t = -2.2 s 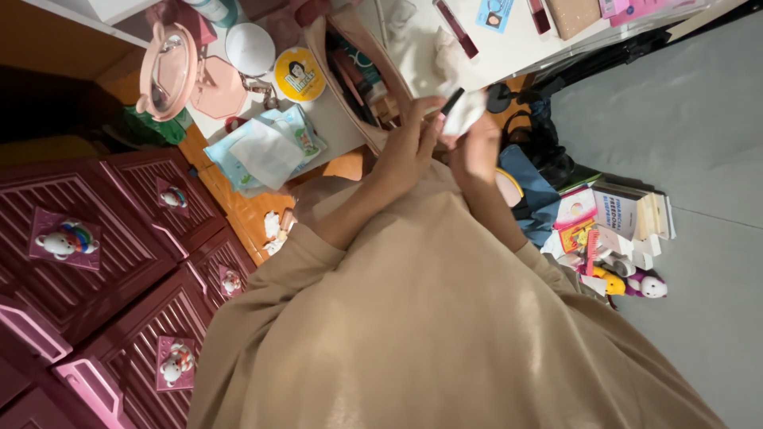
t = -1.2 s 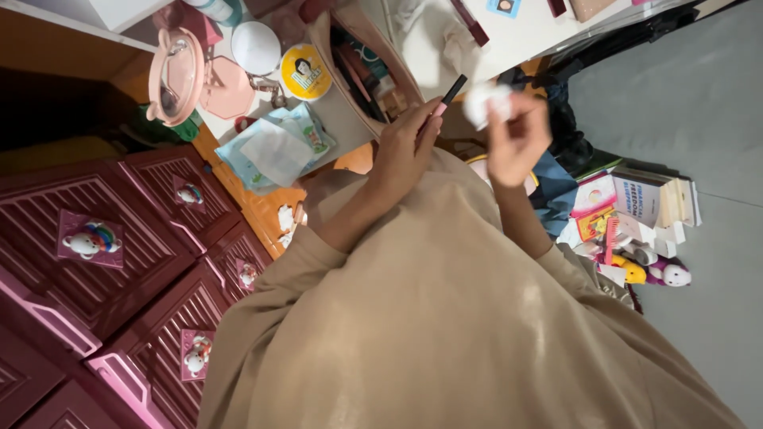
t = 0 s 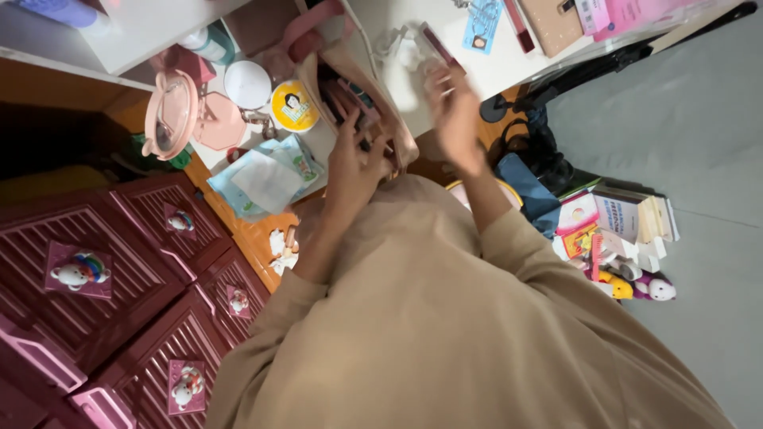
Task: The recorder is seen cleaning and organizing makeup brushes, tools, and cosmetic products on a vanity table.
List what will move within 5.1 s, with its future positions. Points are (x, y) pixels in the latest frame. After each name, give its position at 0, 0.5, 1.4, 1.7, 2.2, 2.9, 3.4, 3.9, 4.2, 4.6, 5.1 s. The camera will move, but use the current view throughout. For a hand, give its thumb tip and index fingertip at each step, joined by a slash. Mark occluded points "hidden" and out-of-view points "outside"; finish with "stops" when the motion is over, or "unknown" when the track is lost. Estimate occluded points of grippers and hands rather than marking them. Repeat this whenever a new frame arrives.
white cotton pad: (407, 52) (407, 52) (407, 52) (407, 52) (407, 52) (459, 89) (528, 77) (524, 90) (533, 85) (548, 73) (496, 135)
crumpled stained wipe: (427, 76) (427, 76) (468, 81) (432, 76) (449, 82) stops
mauve lip cream tube with maroon cap: (442, 50) (464, 79) (333, 161) (326, 169) (302, 176) (397, 59) (501, 78) (495, 117) (496, 123) (492, 126) (501, 121)
left hand: (380, 137)/(353, 107) (400, 135)/(391, 108) (349, 179)/(345, 173) (345, 181)/(342, 177) (325, 185)/(324, 185) (439, 98)/(415, 80) (478, 110)/(487, 83) (469, 125)/(481, 113) (470, 139)/(483, 122) (466, 136)/(486, 122) (469, 148)/(471, 131)
right hand: (428, 86)/(432, 68) (494, 75)/(495, 77) (484, 85)/(477, 73) (429, 72)/(437, 61) (444, 49)/(447, 27) (487, 73)/(470, 87) (531, 97)/(522, 101) (507, 108)/(509, 95) (523, 97)/(522, 91) (554, 90)/(551, 90) (500, 131)/(505, 127)

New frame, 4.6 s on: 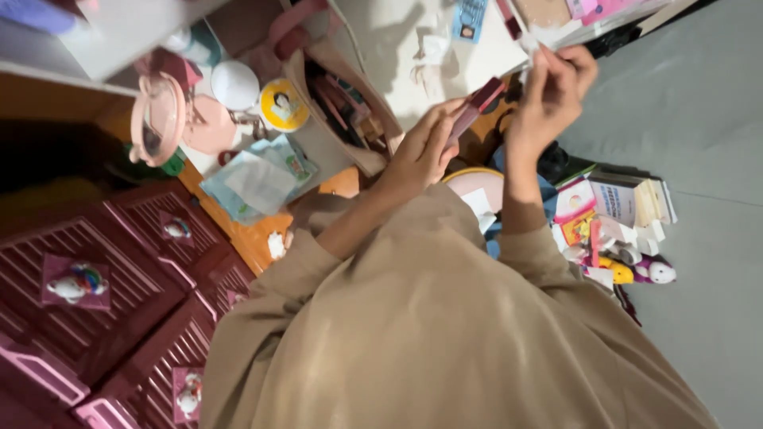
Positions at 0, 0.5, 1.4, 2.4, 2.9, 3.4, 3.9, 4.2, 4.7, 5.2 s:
white cotton pad: (531, 50) (483, 118) (468, 104) (459, 117) (436, 50) (465, 11) (402, 81) (431, 126) (412, 124) (416, 41)
mauve lip cream tube with maroon cap: (473, 108) (477, 104) (448, 110) (455, 76) (342, 84) (363, 92) (392, 92) (398, 80) (396, 76) (415, 105)
left hand: (451, 121)/(471, 105) (455, 133)/(457, 116) (430, 116)/(434, 130) (448, 59)/(482, 26) (311, 52)/(345, 75) (355, 76)/(366, 59) (385, 72)/(415, 63) (386, 51)/(413, 61) (374, 46)/(408, 49) (395, 53)/(423, 34)
right hand: (538, 67)/(535, 68) (485, 113)/(490, 109) (482, 93)/(471, 92) (456, 121)/(456, 133) (423, 108)/(432, 92) (452, 27)/(463, 19) (416, 123)/(405, 87) (456, 147)/(443, 125) (438, 150)/(416, 122) (440, 89)/(424, 55)

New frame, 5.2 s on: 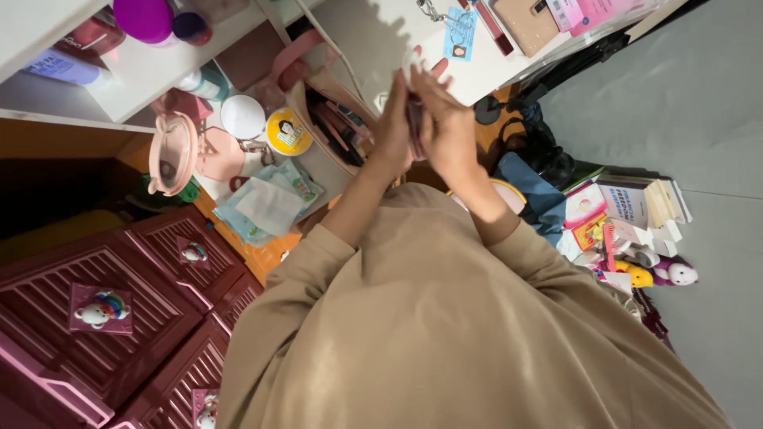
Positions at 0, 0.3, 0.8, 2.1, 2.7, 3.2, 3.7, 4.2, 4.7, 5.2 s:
white cotton pad: (411, 64) (407, 122) (453, 63) outside outside outside outside outside (466, 53) (460, 120)
mauve lip cream tube with maroon cap: (414, 123) (400, 101) (441, 108) (447, 18) (474, 8) (479, 8) outside outside outside (350, 109)
left hand: (393, 75)/(419, 56) (383, 70)/(417, 74) (432, 53)/(470, 54) outside outside outside outside outside outside (358, 100)/(345, 83)
right hand: (436, 107)/(419, 76) (429, 170)/(406, 132) (466, 93)/(457, 63) (470, 12)/outside (495, 6)/outside (499, 14)/outside (513, 15)/outside (525, 23)/outside (460, 98)/(461, 95) (467, 112)/(463, 110)

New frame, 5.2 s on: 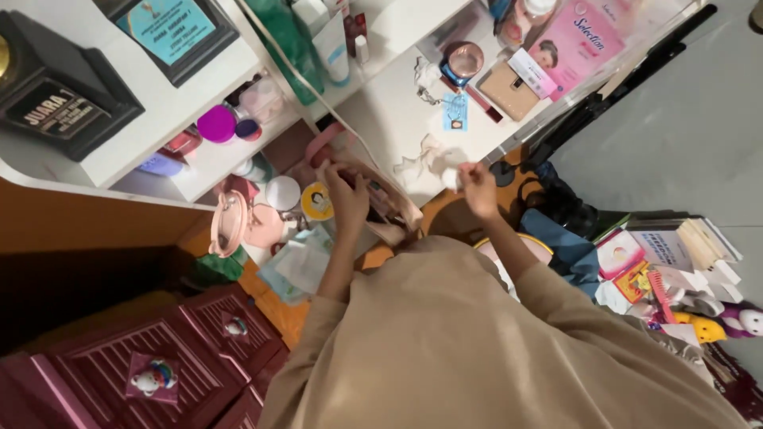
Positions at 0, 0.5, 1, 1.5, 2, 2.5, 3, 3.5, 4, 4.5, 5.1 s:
white cotton pad: (452, 178) (420, 138) (406, 155) (406, 155) (406, 155) (420, 135) (397, 132) (412, 131) (426, 131) (422, 134) (442, 130)
clear pink lip gloss with red cap: (483, 104) (483, 104) (487, 105) (440, 137) (347, 161) (360, 163) (401, 155) (399, 144) (418, 162) (410, 156) (399, 169)
left hand: (358, 171)/(346, 158) (375, 186)/(358, 173) (381, 179)/(373, 168) (430, 131)/(431, 120) (324, 138)/(346, 144) (344, 136)/(362, 125) (388, 120)/(407, 104) (389, 122)/(375, 105) (406, 178)/(408, 185) (410, 172)/(408, 154) (401, 196)/(391, 170)
right hand: (459, 170)/(455, 169) (422, 152)/(420, 143) (490, 117)/(500, 112) (456, 160)/(462, 144) (415, 179)/(418, 145) (432, 143)/(430, 127) (413, 150)/(399, 132) (421, 157)/(422, 137) (432, 146)/(422, 128) (428, 147)/(419, 139) (425, 136)/(427, 132)

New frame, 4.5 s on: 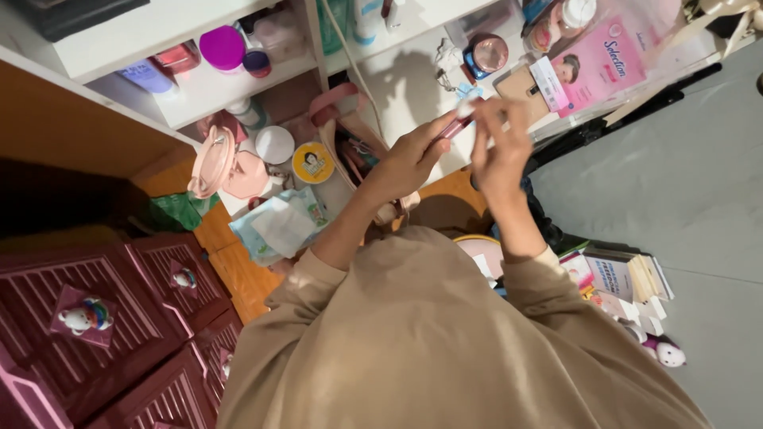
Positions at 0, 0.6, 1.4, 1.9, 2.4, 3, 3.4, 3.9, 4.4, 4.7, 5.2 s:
white cotton pad: (465, 108) (473, 114) (406, 104) (406, 104) (406, 104) (406, 104) (406, 104) (406, 104) (406, 104) hidden hidden
clear pink lip gloss with red cap: (454, 126) (431, 139) (362, 150) hidden hidden hidden hidden hidden hidden hidden hidden
brown cosmetic pencil: hidden hidden hidden hidden (463, 72) (504, 57) (519, 122) (519, 132) (524, 119) (536, 68) (527, 23)
left hand: (447, 143)/(450, 124) (424, 168)/(421, 139) (354, 159)/(330, 158) (351, 161)/(340, 165) (365, 169)/(341, 172) (360, 145)/(345, 138) (496, 146)/(495, 118) (493, 143)/(495, 129) (501, 147)/(490, 127) (483, 118)/(471, 93) (485, 32)/(476, 21)
right hand: (478, 121)/(474, 109) (463, 113)/(466, 109) (394, 170)/(391, 148) (385, 166)/(394, 157) (460, 77)/(460, 70) (513, 57)/(515, 56) (542, 113)/(556, 105) (519, 137)/(547, 131) (538, 114)/(528, 114) (514, 70)/(526, 77) (505, 26)/(529, 17)

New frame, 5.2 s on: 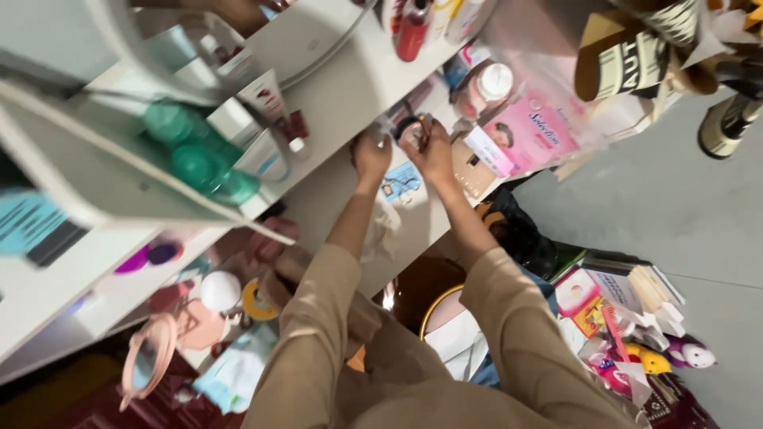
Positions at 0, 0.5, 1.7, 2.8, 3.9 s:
brown cosmetic pencil: (423, 133) (449, 123) (468, 186) (482, 271) (453, 285)
translucent zip pouch: (396, 119) (412, 114) (419, 201) (405, 274) (399, 232)
left hand: (391, 136)/(380, 127) (384, 128)/(376, 128) (393, 187)/(380, 170) (408, 281)/(399, 269) (355, 225)/(364, 208)
right hand: (402, 143)/(423, 126) (431, 126)/(442, 121) (443, 188)/(461, 186) (450, 274)/(461, 242) (484, 292)/(474, 303)

